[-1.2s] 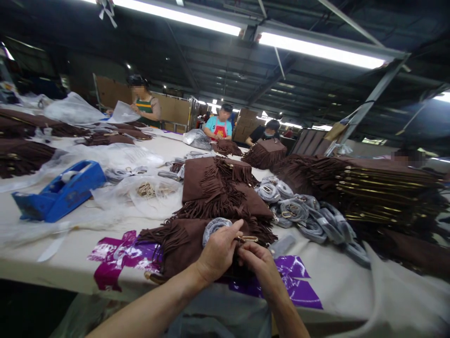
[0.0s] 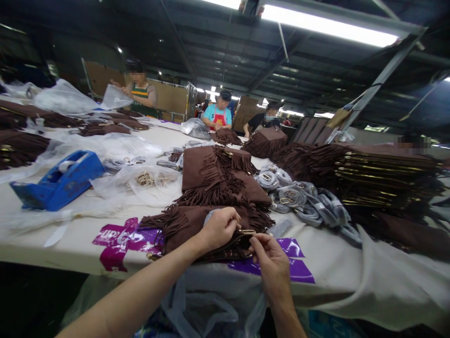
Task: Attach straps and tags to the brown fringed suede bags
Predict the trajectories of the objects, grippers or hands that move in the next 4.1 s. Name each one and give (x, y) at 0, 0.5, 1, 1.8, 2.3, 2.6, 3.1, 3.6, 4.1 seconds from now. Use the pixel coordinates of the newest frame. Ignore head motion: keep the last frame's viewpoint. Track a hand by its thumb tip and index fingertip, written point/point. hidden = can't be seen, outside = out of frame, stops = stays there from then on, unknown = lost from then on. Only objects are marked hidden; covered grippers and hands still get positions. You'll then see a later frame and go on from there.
brown fringed suede bag: (197, 230) (198, 230) (197, 230) (196, 229) (196, 232) (200, 230) (222, 230) (218, 227) (220, 224)
coiled plastic-wrapped strap: (212, 218) (212, 218) (212, 218) (212, 218) (212, 218) (216, 229) (245, 266) (231, 273) (233, 259)
left hand: (233, 222)/(240, 225) (242, 234)/(245, 238) (241, 245)/(247, 236) (238, 247)/(242, 243) (237, 251)/(250, 241) (206, 266)/(208, 253) (202, 223)/(204, 226) (204, 210)/(201, 216) (192, 229)/(205, 225)
right hand: (251, 237)/(252, 237) (258, 247)/(260, 244) (257, 248)/(253, 249) (246, 248)/(241, 255) (250, 220)/(248, 230) (225, 223)/(221, 214) (261, 259)/(259, 258) (245, 269)/(237, 263) (239, 261)/(235, 249)

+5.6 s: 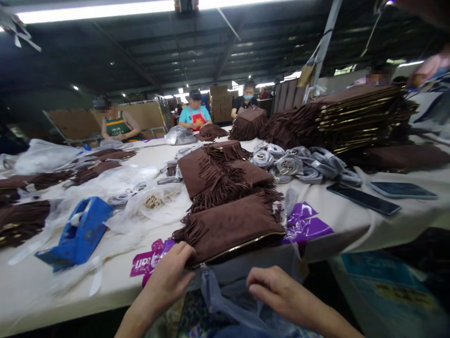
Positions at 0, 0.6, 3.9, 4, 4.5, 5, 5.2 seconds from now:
brown fringed suede bag: (232, 228) (236, 224) (243, 225) (243, 225) (243, 225) (234, 223) (236, 225)
left hand: (188, 272)/(195, 266) (194, 263)/(194, 264) unknown
right hand: (254, 286)/(254, 298) (215, 268)/(210, 259) unknown

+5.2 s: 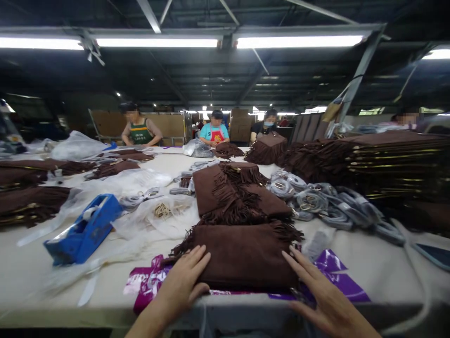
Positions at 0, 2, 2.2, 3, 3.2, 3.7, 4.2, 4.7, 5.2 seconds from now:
brown fringed suede bag: (217, 192) (217, 192) (219, 192) (239, 216) (234, 223) stops
left hand: (204, 285)/(214, 257) (198, 206)/(197, 200) (209, 188)/(209, 188) (217, 222)/(226, 220) (244, 249)/(239, 246) (224, 248)/(223, 247) (115, 266)/(126, 248) (117, 261)/(126, 256) (115, 262)/(125, 251)

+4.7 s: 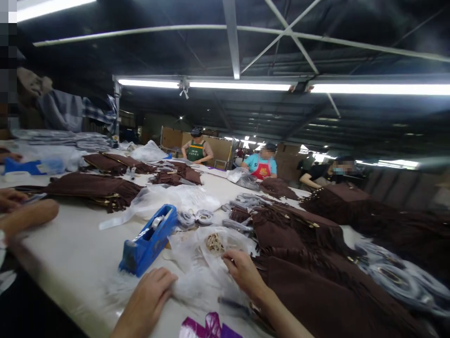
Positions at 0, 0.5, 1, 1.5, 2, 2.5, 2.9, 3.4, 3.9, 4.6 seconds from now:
brown paper hang tag: hidden hidden (239, 260) (282, 317) outside hidden hidden hidden hidden hidden
brown paper hang tag: hidden hidden (218, 276) (223, 277) (228, 278) stops
left hand: (172, 288)/(180, 285) (170, 289)/(180, 278) (170, 289)/(180, 274) (305, 285)/(299, 286) outside outside outside outside outside outside
right hand: (228, 261)/(223, 265) (224, 263)/(220, 264) (249, 237)/(256, 240) (308, 277)/(303, 271) outside unknown

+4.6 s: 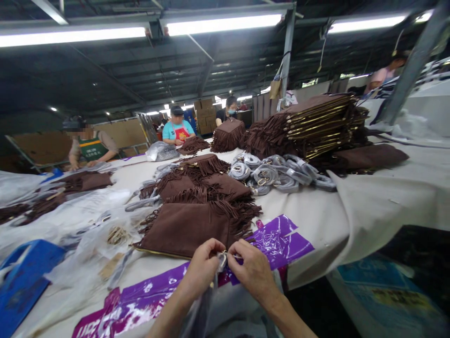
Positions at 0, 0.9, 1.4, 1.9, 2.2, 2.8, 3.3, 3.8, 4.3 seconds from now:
long plastic-wrapped strap: (206, 302) (225, 293) (234, 289) (236, 289) (236, 288) (236, 284) (237, 280) (240, 276) (244, 280)
brown paper hang tag: hidden (258, 281) (264, 278) (264, 275) (269, 277) (268, 271) (251, 245) (239, 236) (235, 236)
left hand: (217, 264)/(226, 256) (222, 235)/(223, 239) (233, 240)/(233, 246) (231, 244)/(232, 250) (228, 245)/(228, 247) (235, 240)/(232, 246) (229, 229)/(224, 235) (226, 239)/(232, 230) (233, 248)/(243, 235)
right hand: (232, 253)/(231, 261) (230, 239)/(227, 247) (232, 233)/(233, 241) (232, 233)/(231, 239) (235, 238)/(233, 236) (236, 237)/(237, 235) (257, 252)/(243, 233) (248, 233)/(244, 235) (248, 239)/(243, 243)

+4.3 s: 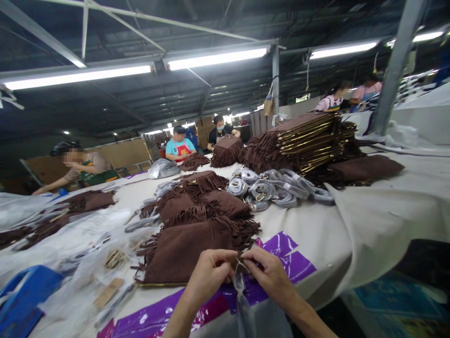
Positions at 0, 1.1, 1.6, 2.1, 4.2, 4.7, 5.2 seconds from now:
brown fringed suede bag: (186, 252) (186, 252) (202, 257) (195, 256) (195, 256) (204, 248) (202, 252)
long plastic-wrapped strap: (243, 308) (249, 299) hidden hidden (253, 298) (250, 255) (282, 320)
brown paper hang tag: (232, 257) (239, 237) hidden hidden (270, 236) stops
left hand: (230, 271)/(240, 256) (216, 244)/(215, 250) (168, 292)/(177, 274) (71, 325)/(88, 310) outside/(256, 335) (196, 251)/(196, 261) (206, 258)/(210, 264)
right hand: (246, 260)/(241, 265) (251, 267)/(245, 245) unknown

